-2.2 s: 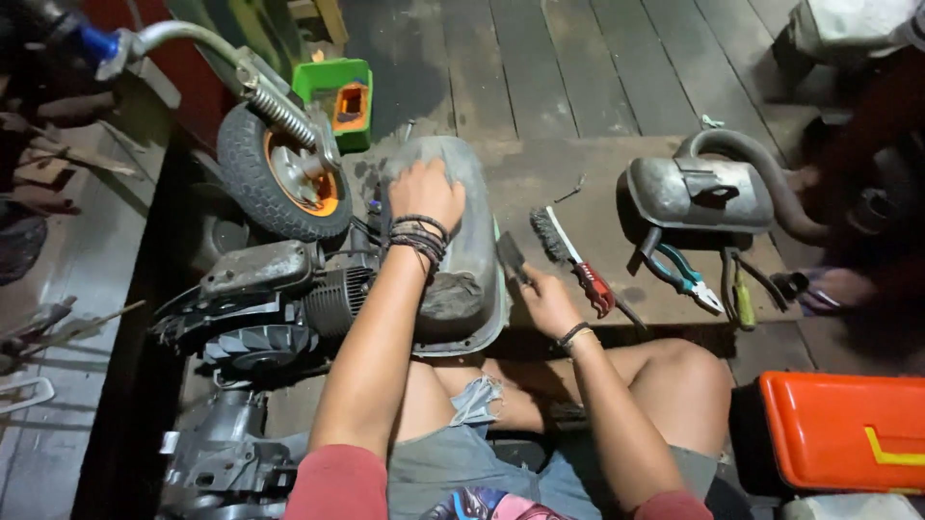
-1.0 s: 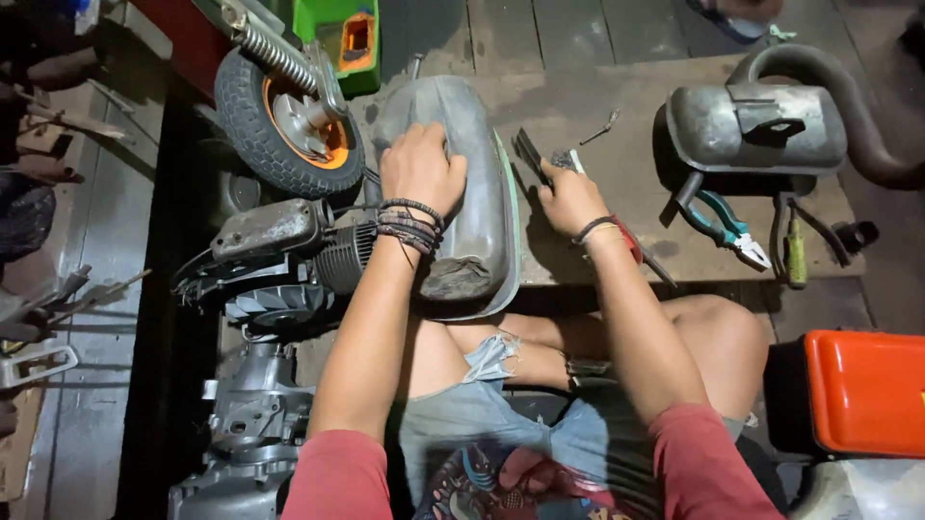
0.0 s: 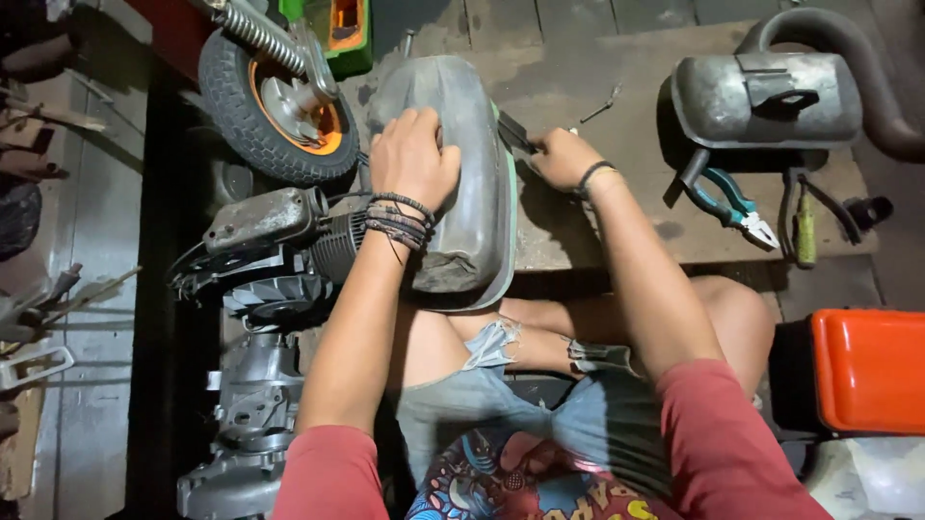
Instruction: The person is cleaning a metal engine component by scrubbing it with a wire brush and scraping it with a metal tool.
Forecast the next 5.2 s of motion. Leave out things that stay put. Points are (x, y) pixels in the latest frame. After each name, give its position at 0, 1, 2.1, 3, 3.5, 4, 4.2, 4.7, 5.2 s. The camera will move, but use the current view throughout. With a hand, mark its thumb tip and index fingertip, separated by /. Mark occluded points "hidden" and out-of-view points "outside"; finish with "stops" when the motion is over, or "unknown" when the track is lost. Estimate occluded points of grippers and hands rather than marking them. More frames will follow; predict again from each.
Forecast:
flat black wire brush: (516, 136) (546, 179) (550, 180) (530, 176) (528, 167) (534, 168) (557, 177) (569, 198) (561, 204)
left hand: (444, 151)/(432, 148) (442, 138)/(411, 112) (449, 127)/(427, 99) (451, 120)/(432, 112) (445, 122)/(431, 113) (450, 119)/(435, 115) (430, 112)/(424, 103) (442, 125)/(438, 110) (461, 122)/(460, 111)
right hand: (531, 158)/(535, 152) (562, 216)/(561, 188) (558, 219)/(560, 194) (544, 194)/(547, 182) (537, 180)/(541, 179) (546, 198)/(553, 185) (566, 213)/(570, 191) (577, 230)/(575, 211) (577, 242)/(571, 226)

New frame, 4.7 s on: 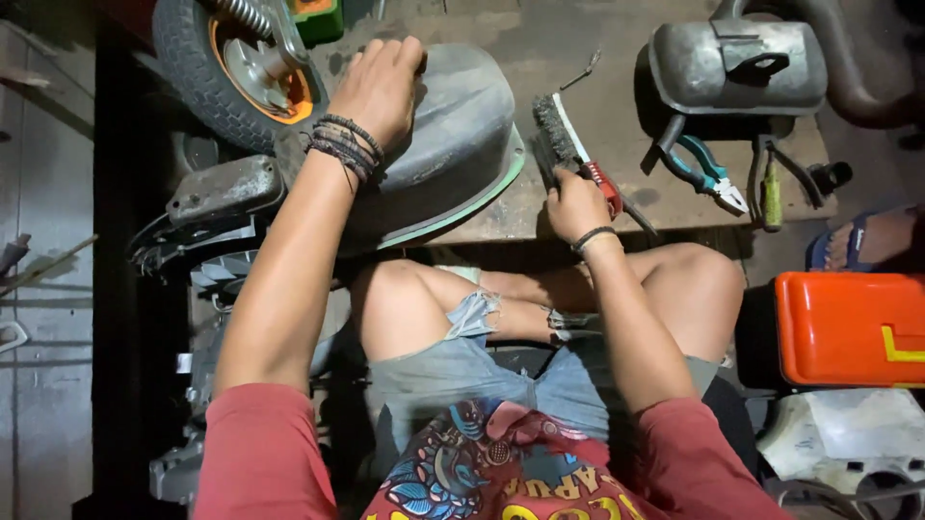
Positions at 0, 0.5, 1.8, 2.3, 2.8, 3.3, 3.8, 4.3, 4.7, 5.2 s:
grey metal fuel tank: (419, 144) (435, 127) (443, 135) (437, 134) (432, 143) (428, 141) (421, 144) (418, 151) (421, 152) (413, 140)
flat black wire brush: (546, 162) (539, 168) (550, 186) (545, 213) (568, 189) (524, 200) (506, 167) (519, 132) (483, 125) (469, 111)
left hand: (416, 80)/(412, 63) (436, 75)/(434, 63) (425, 80)/(409, 66) (423, 87)/(406, 70) (412, 99)/(402, 86) (418, 108)/(408, 85) (413, 103)/(391, 84) (414, 103)/(391, 89) (425, 111)/(398, 99) (392, 128)/(388, 100)
right hand: (555, 194)/(552, 176) (554, 205)/(549, 191) (565, 231)/(560, 211) (563, 247)/(559, 232) (574, 228)/(575, 208) (546, 236)/(541, 213) (530, 200)/(526, 175) (544, 174)/(531, 154) (517, 160)/(502, 143) (508, 165)/(496, 138)

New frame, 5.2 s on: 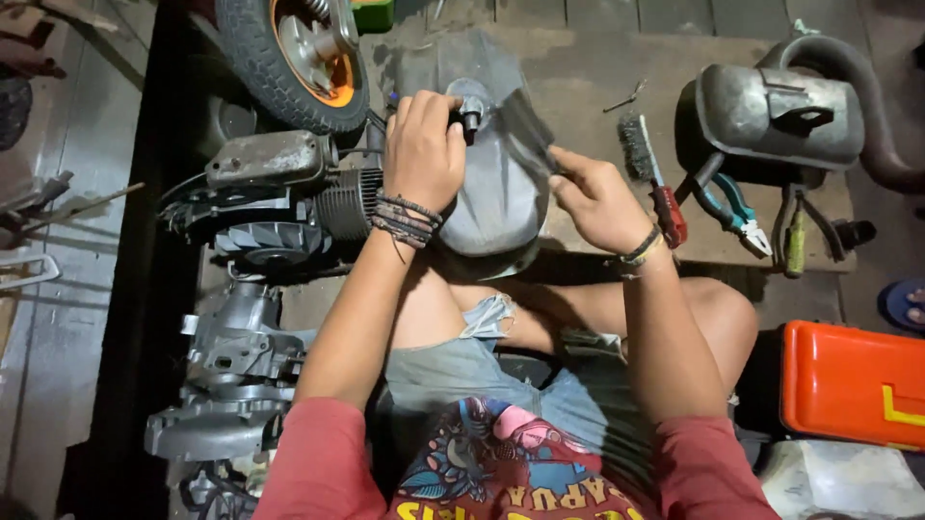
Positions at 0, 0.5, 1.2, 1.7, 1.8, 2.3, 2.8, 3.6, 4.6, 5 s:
flat black wire brush: (529, 127) (532, 91) (562, 134) hidden hidden hidden hidden hidden hidden hidden
small bent metal scraping tool: (624, 98) (624, 98) (624, 98) hidden hidden hidden hidden (518, 85) (509, 99) (501, 119)
left hand: (455, 134)/(456, 107) (444, 141)/(452, 98) (454, 137)/(462, 95) (442, 147)/(446, 90) (436, 146)/(438, 84) (445, 143)/(449, 91) (452, 146)/(449, 100) (465, 135)/(453, 99) (469, 114)/(454, 86) (474, 121)/(458, 91)
right hand: (561, 185)/(551, 156) (551, 151)/(537, 125) (576, 173)/(578, 142) (609, 116)/(615, 98) (620, 103)/(621, 92) (631, 85)/(631, 91) (623, 93)/(621, 98) (525, 81)/(533, 55) (505, 101)/(501, 101) (506, 115)/(500, 111)

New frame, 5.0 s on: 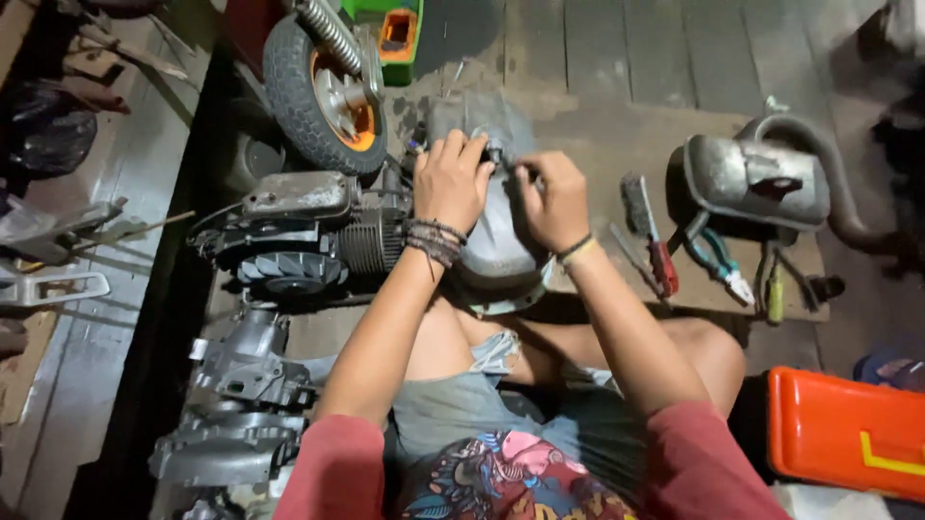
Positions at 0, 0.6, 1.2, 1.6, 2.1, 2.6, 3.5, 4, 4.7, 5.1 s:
grey metal fuel tank: (486, 199) (486, 200) (486, 195) (488, 194) (490, 193) (489, 192) (499, 193) (521, 199) (526, 199) (517, 200)
small bent metal scraping tool: (520, 166) (521, 164) (528, 151) (523, 147) (519, 144) (524, 144) (573, 167) (577, 152) (581, 168) (579, 155)
left hand: (494, 165)/(483, 139) (490, 173)/(480, 147) (489, 175)/(481, 147) (489, 175)/(481, 148) (494, 180)/(486, 149) (495, 177)/(487, 149) (497, 148)/(482, 128) (525, 165)/(501, 159) (531, 181)/(531, 169) (530, 192)/(531, 174)
right hand: (526, 163)/(520, 159) (523, 167)/(520, 162) (530, 159)/(525, 153) (524, 151)/(517, 143) (526, 145)/(521, 138) (532, 149)/(529, 145) (577, 169)/(569, 159) (580, 152)/(573, 139) (597, 159)/(586, 149) (579, 156)/(571, 149)

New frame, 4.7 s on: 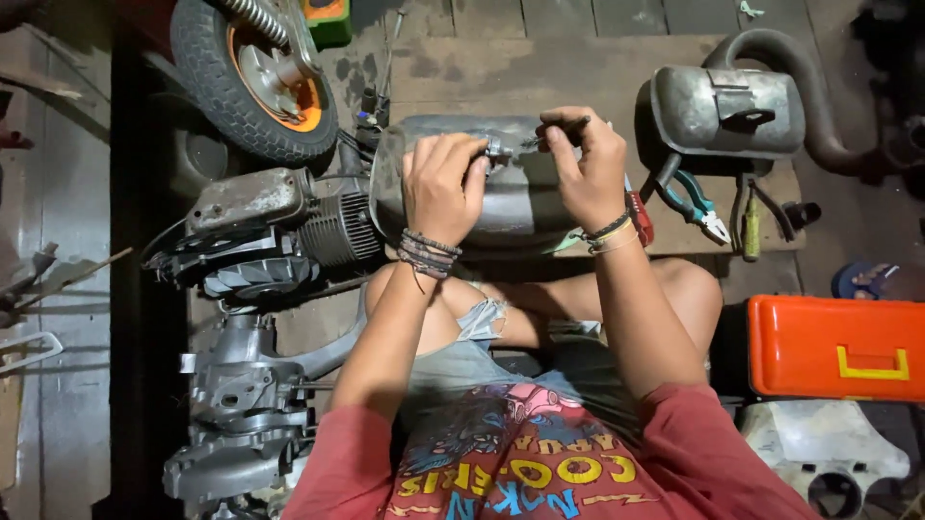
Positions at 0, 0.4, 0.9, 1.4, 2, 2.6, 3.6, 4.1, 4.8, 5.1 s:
grey metal fuel tank: (484, 179) (476, 181) (480, 187) (480, 194) (478, 198) (482, 183) stops
small bent metal scraping tool: (538, 139) (535, 123) (524, 122) (522, 130) (513, 143) (517, 126) (515, 170) (507, 166) (514, 167) (531, 155)
right hand: (552, 128)/(540, 119) (534, 125)/(525, 120) (522, 135)/(517, 124) (517, 134)/(511, 127) (516, 133)/(509, 128) (519, 129)/(513, 127) (521, 176)/(508, 163) (511, 171)/(503, 157) (514, 172)/(510, 160) (530, 155)/(529, 149)

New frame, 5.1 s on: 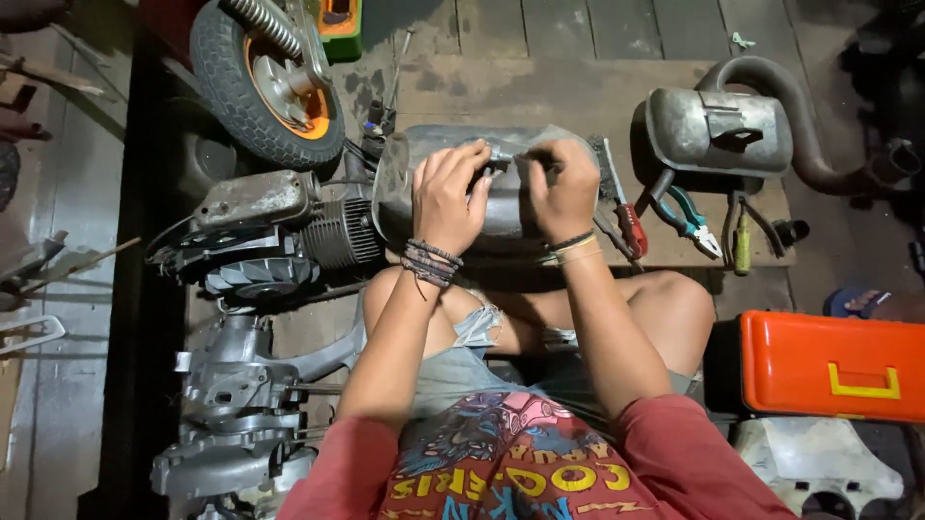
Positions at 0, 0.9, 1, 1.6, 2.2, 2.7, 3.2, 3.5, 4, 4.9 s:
small bent metal scraping tool: (532, 160) (538, 164) (533, 169) (513, 185) (525, 180) (523, 159) (537, 129) (529, 158) (540, 145) (527, 166)
right hand: (531, 161)/(530, 154) (527, 169)/(536, 165) (527, 173)/(536, 171) (520, 187)/(520, 184) (532, 178)/(533, 175) (538, 165)/(543, 156) (538, 144)/(539, 122) (538, 167)/(545, 152) (543, 162)/(546, 148) (533, 167)/(536, 156)

